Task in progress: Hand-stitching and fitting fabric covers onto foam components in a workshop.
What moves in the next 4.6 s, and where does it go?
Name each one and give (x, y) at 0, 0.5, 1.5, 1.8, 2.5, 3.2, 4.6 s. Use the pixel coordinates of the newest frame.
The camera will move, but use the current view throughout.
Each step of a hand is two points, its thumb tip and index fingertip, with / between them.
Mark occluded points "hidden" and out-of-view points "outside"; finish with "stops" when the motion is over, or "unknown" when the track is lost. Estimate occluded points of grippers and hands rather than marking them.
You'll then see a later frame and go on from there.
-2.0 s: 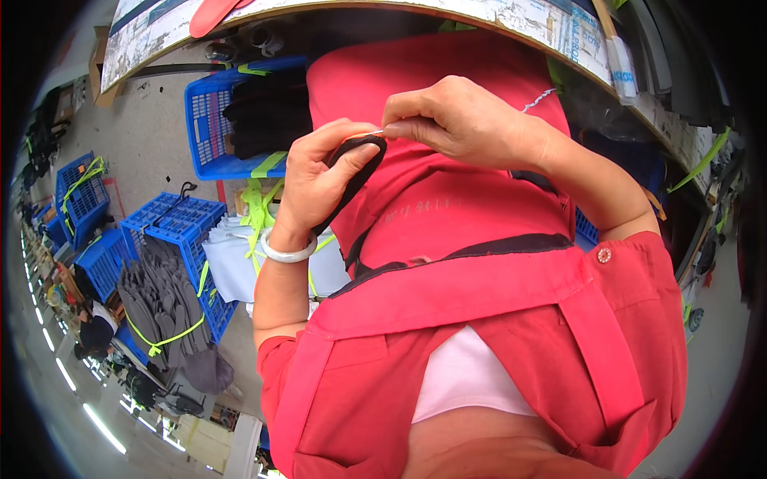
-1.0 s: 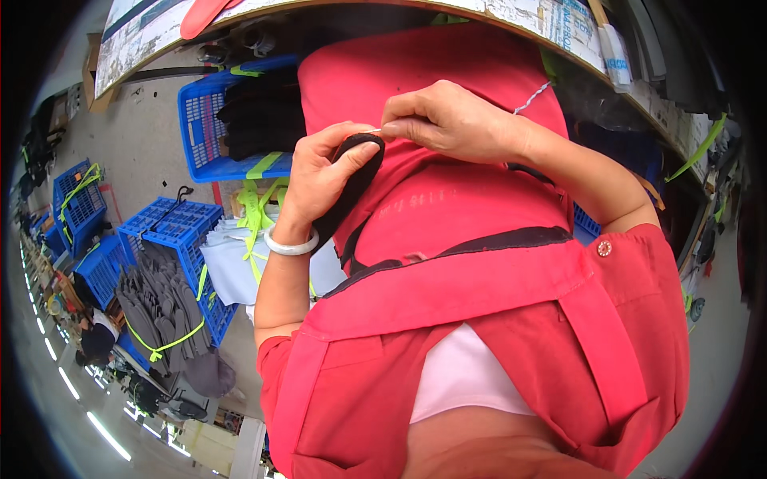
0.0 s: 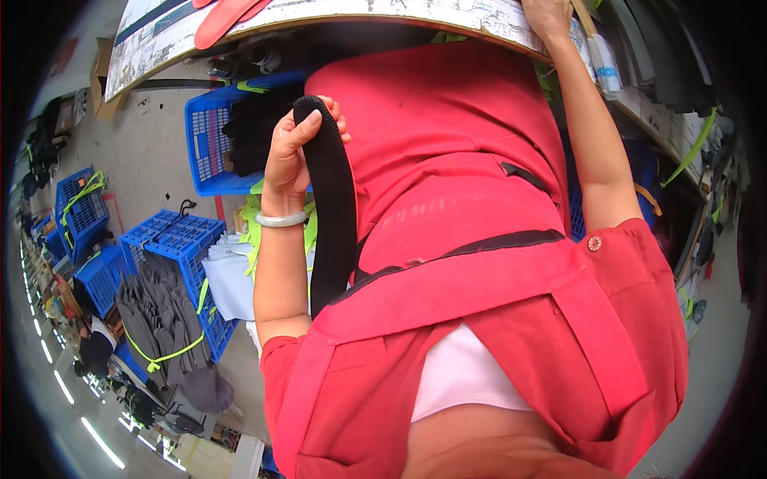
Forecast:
black padded strap with red backing: (334, 201) (341, 197) (344, 193) (341, 187) (233, 129) (249, 132) (247, 145)
sewing needle: (358, 120) (348, 107) (359, 95) hidden hidden hidden hidden
left hand: (314, 115)/(329, 104) (322, 108)/(333, 101) (340, 96)/(348, 93) (343, 94)/(337, 71) (249, 126)/(259, 121) (309, 153)/(313, 141) (326, 140)/(323, 131)
right hand: outside (367, 111)/(362, 111) (374, 94)/(373, 104) outside (306, 149)/(314, 154) (313, 145)/(328, 146) (336, 136)/(339, 136)

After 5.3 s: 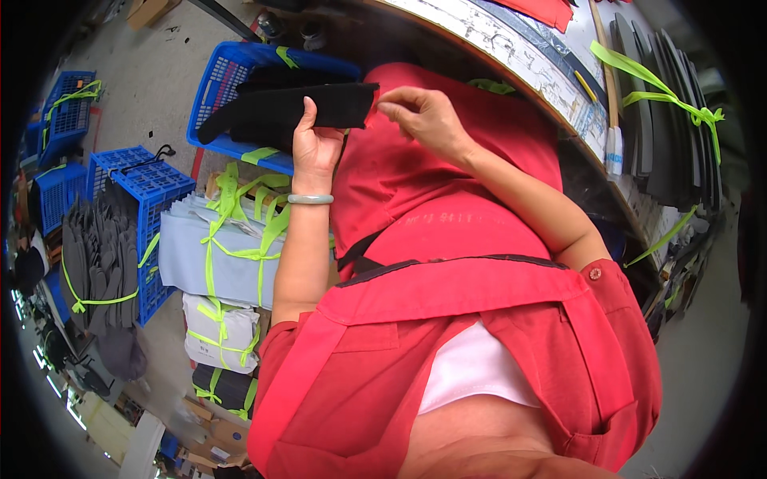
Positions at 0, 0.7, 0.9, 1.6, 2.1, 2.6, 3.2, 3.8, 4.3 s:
black padded strap with red backing: (285, 110) (301, 114) (307, 113) (311, 82) (282, 46) (368, 66) (408, 100) (433, 123) (461, 43)
left hand: (305, 99)/(323, 89) (243, 108)/(258, 100) (250, 108)/(263, 102) (382, 131)/(383, 138) (257, 9)/(270, 6) (367, 70)/(362, 54) (353, 74)/(345, 60) (355, 85)/(346, 73) (342, 107)/(342, 95)
right hand: (384, 107)/(381, 109) (404, 115)/(397, 112) (405, 119)/(401, 119) (395, 87)/(395, 77) outside (378, 57)/(379, 55) (382, 65)/(388, 67) (371, 74)/(383, 77) (370, 69)/(377, 54)

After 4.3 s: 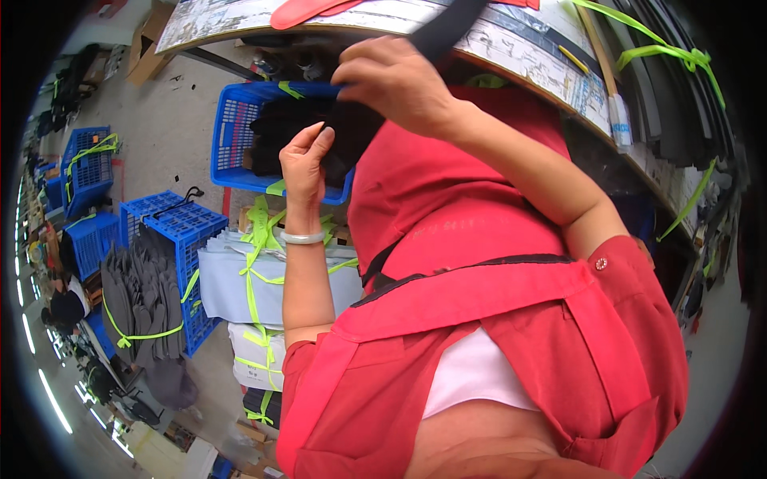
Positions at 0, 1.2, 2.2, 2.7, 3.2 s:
black padded strap with red backing: (422, 50) (300, 135) (301, 126) (290, 110) hidden
red and black fabric cover: (308, 7) (308, 7) (308, 7) (308, 7) outside
left hand: (338, 133)/(337, 121) (303, 116)/(304, 114) (350, 150)/(356, 146) (342, 196)/(344, 197) (334, 124)/(335, 119)
right hand: (347, 96)/(350, 81) (372, 165)/(377, 159) (343, 135)/(356, 125) (363, 129)/(354, 124) outside

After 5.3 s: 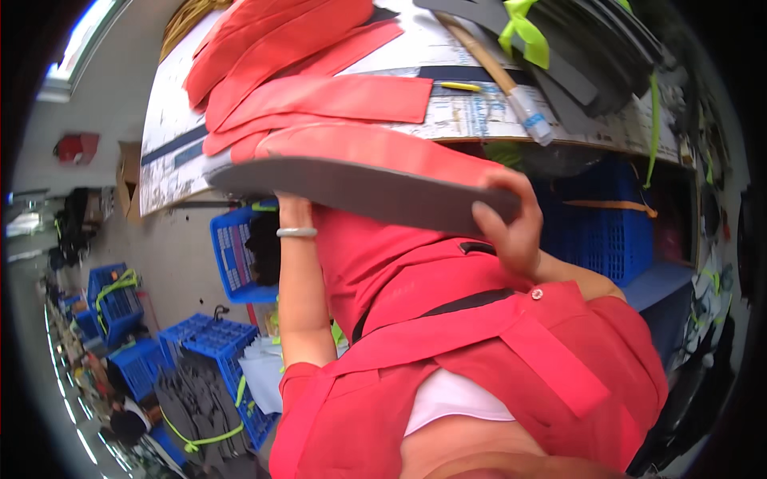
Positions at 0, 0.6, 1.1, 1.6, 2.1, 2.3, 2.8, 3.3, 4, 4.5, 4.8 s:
red and black fabric cover: (366, 146) (311, 155) (274, 179) (329, 176) (348, 181) (354, 185) (359, 188) (396, 186) (289, 202) (236, 241) (274, 219)
gray foam strip: (366, 192) (407, 198) (369, 219) (379, 224) (390, 227) (399, 223) (398, 233) (428, 220) (391, 224) (376, 263) (394, 240)
left hand: (267, 152)/(285, 144) (240, 185)/(249, 167) (237, 222)/(256, 188) (254, 227)/(271, 190) (301, 229)/(312, 218) (317, 237)/(325, 228) (312, 239)/(322, 225) (297, 246)/(301, 246) (288, 226)/(309, 220) (226, 235)/(239, 196) (279, 195)/(294, 178)
right hand: (475, 209)/(486, 179) (321, 192)/(316, 165) (279, 199)/(286, 180) (284, 211)/(287, 197) (305, 240)/(319, 224) (320, 249)/(329, 233) (319, 251)/(332, 237) (342, 210)/(345, 210) (311, 206)/(301, 186) (273, 228)/(237, 189) (301, 192)/(279, 163)

